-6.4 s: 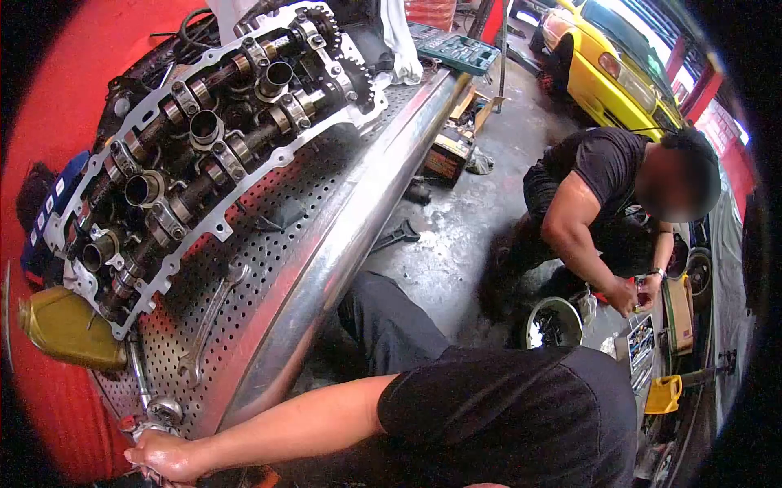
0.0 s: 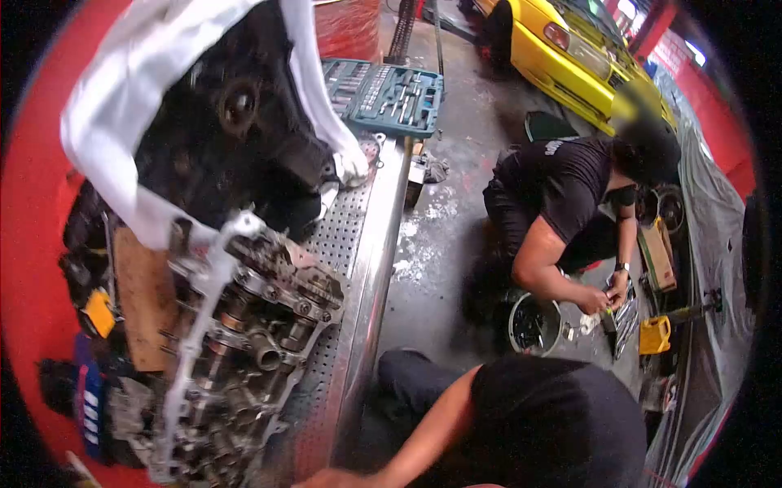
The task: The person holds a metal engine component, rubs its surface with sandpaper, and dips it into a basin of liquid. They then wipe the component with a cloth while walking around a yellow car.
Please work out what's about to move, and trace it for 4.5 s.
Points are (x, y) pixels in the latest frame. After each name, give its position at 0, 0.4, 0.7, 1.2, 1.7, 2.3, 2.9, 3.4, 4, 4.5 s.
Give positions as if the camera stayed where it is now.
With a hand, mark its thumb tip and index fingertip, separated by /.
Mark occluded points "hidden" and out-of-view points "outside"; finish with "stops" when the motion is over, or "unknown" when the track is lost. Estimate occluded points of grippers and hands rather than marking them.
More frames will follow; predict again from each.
small metal engine component: hidden (521, 298) (560, 127) (480, 28) (482, 11) outside outside outside outside outside
small piece of dark sandpaper: hidden (536, 299) (585, 96) (492, 5) outside outside outside outside outside outside
left hand: outside/(317, 483) (548, 329)/(541, 292) (606, 119)/(592, 106) (504, 10)/(496, 10) outside outside outside outside outside outside
right hand: outside (497, 235)/(495, 300) (538, 84)/(543, 119) (468, 12)/(469, 23) (474, 3)/(475, 8) outside outside outside outside outside

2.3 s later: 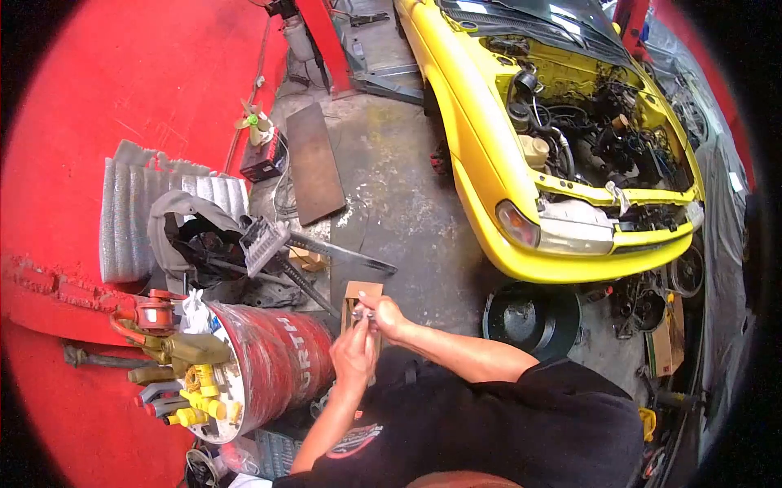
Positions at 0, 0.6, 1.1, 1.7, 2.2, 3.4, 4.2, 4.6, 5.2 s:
small metal engine component: (368, 315) (388, 165) (346, 95) (338, 42) (358, 27) (383, 22) (384, 25) (379, 21) (364, 30)
small piece of dark sandpaper: (359, 316) (377, 157) (339, 87) (332, 37) (356, 18) (383, 15) (385, 16) (380, 14) hidden
left hand: (366, 331)/(364, 314) (380, 163)/(382, 156) (340, 90)/(343, 89) (332, 39)/(336, 38) (355, 19)/(359, 19) (381, 14)/(385, 17) (380, 15)/(385, 16) (376, 13)/(379, 15) (364, 17)/(366, 19)
right hand: (360, 293)/(357, 312) (383, 147)/(378, 162) (342, 86)/(339, 95) (338, 37)/(334, 41) (362, 25)/(355, 26) (389, 22)/(383, 22) (391, 26)/(386, 24) (387, 21)/(383, 21) (370, 31)/(367, 29)

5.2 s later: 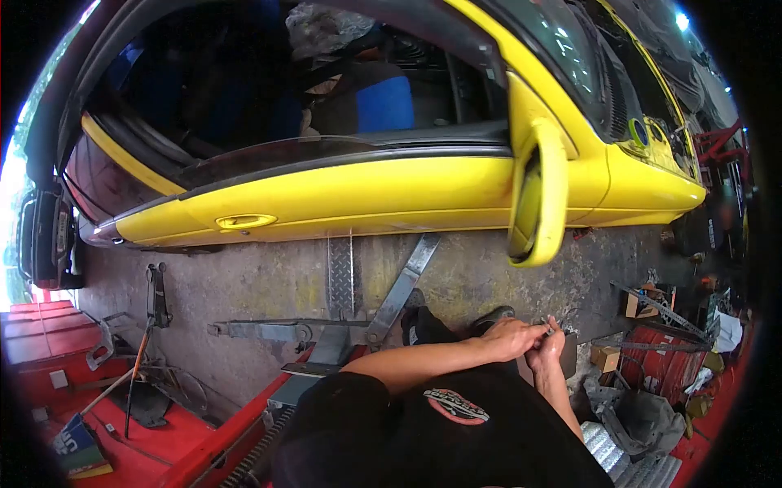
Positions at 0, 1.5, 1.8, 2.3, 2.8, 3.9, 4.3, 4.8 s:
small metal engine component: (546, 331) (692, 314) (702, 309) (714, 300) (722, 288) (732, 295) (736, 300) (738, 292)
small piece of dark sandpaper: hidden (698, 306) (707, 301) (720, 294) (726, 282) (734, 291) (738, 296) (740, 289)
left hand: (530, 337)/(543, 329) (696, 306)/(697, 309) (707, 300)/(705, 306) (720, 295)/(719, 297) (725, 281)/(726, 285) (734, 289)/(733, 293) (738, 293)/(737, 297) (740, 287)/(739, 290)
right hand: (551, 317)/(544, 325) (697, 312)/(694, 309) (706, 307)/(704, 303) (717, 299)/(715, 294) (723, 289)/(723, 285) (733, 295)/(732, 291) (737, 302)/(736, 298) (739, 293)/(738, 289)

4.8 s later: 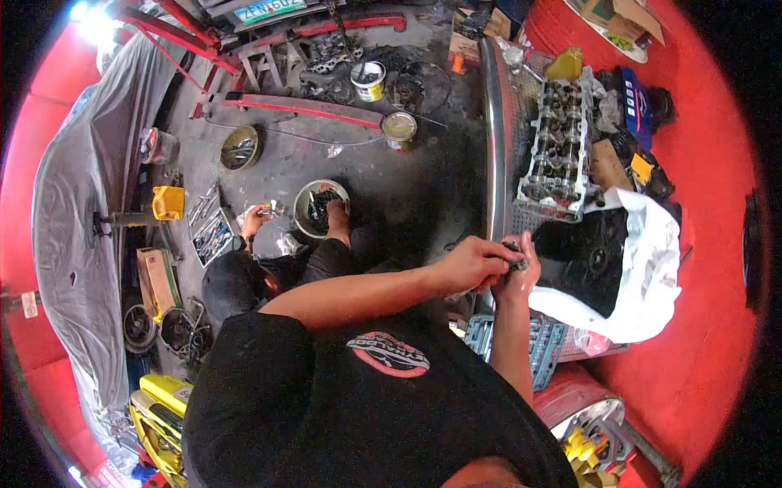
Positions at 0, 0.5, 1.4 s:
small metal engine component: (520, 264) (533, 186) (501, 198)
small piece of dark sandpaper: (512, 250) (524, 167) (514, 185)
left hand: (504, 269)/(518, 259) (517, 184)/(529, 173) (510, 182)/(512, 193)
right hand: (530, 235)/(511, 244) (540, 162)/(525, 161) (519, 221)/(510, 197)

